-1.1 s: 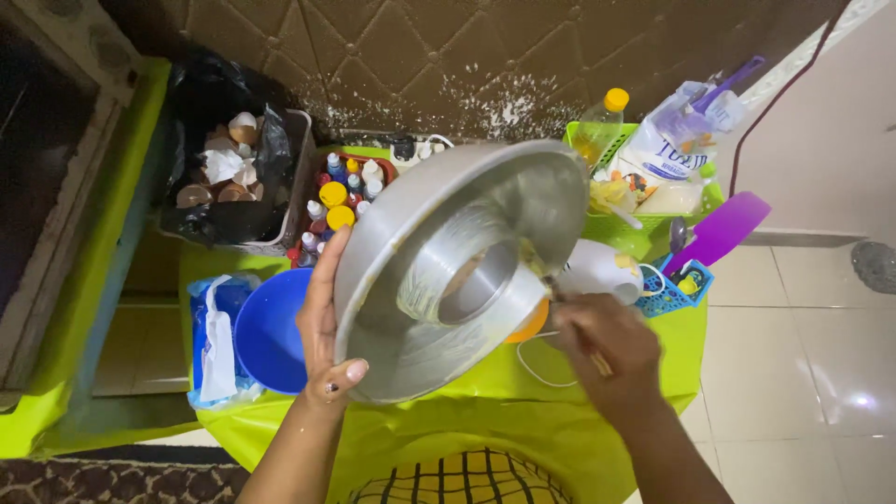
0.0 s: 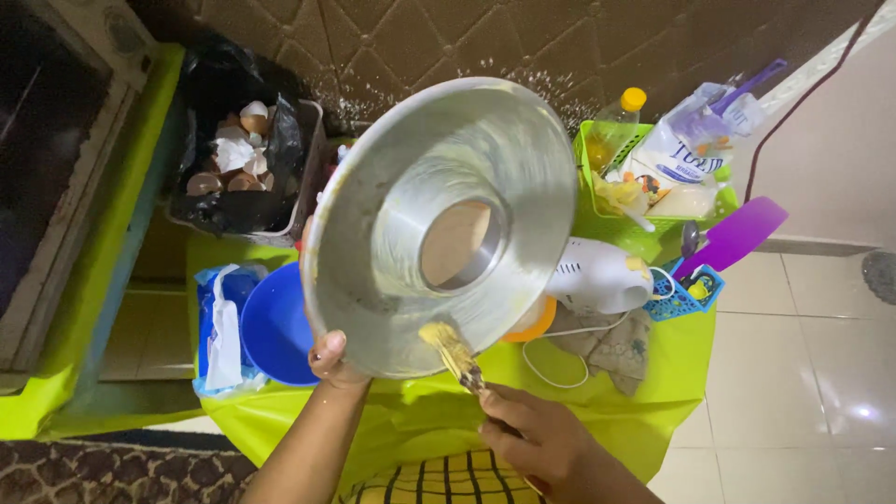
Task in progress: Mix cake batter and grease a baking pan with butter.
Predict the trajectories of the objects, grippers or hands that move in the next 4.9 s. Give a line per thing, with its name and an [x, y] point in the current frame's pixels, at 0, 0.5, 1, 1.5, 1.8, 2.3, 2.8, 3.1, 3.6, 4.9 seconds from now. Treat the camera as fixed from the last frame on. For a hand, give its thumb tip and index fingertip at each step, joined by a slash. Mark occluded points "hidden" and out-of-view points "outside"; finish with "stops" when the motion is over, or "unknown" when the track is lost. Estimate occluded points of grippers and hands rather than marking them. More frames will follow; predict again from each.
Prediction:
metal ring cake pan: [440, 230] [430, 217] [444, 228] [489, 274] [521, 310] [517, 313] [518, 309] [527, 305] [511, 274] [434, 254]
red-handled pastry brush: [476, 385] [499, 365] [507, 373] [463, 384] [496, 237] [522, 240] [492, 265] [509, 261] [474, 368] [533, 276]
left hand: [335, 341]/[319, 245] [333, 340]/[328, 276] [335, 337]/[341, 289] [339, 291]/[369, 275] [365, 279]/[402, 273] [366, 270]/[405, 264] [361, 273]/[403, 262] [364, 280]/[406, 270] [354, 300]/[383, 303] [334, 310]/[319, 225]
right hand: [491, 443]/[485, 430] [509, 440]/[496, 418] [508, 389]/[504, 378] [485, 408]/[466, 409] [502, 262]/[489, 282] [524, 296]/[525, 293] [503, 322]/[502, 315] [516, 304]/[503, 306] [495, 392]/[484, 398] [530, 308]/[519, 304]

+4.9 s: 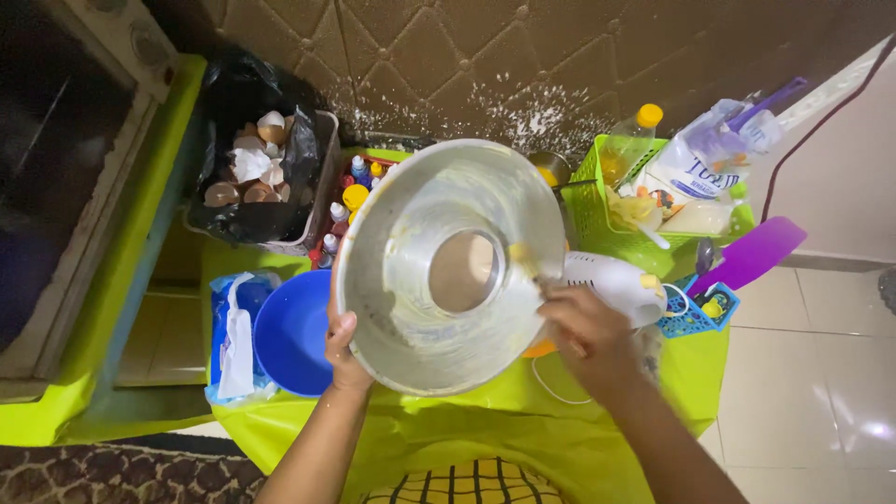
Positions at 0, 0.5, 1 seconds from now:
metal ring cake pan: [451, 267] [379, 241] [352, 236]
red-handled pastry brush: [547, 293] [551, 375] [775, 259]
left hand: [352, 319]/[339, 234] [286, 319]/[290, 296] [315, 302]/[258, 302]
right hand: [543, 324]/[533, 319] [562, 390]/[555, 381] [803, 266]/[809, 256]

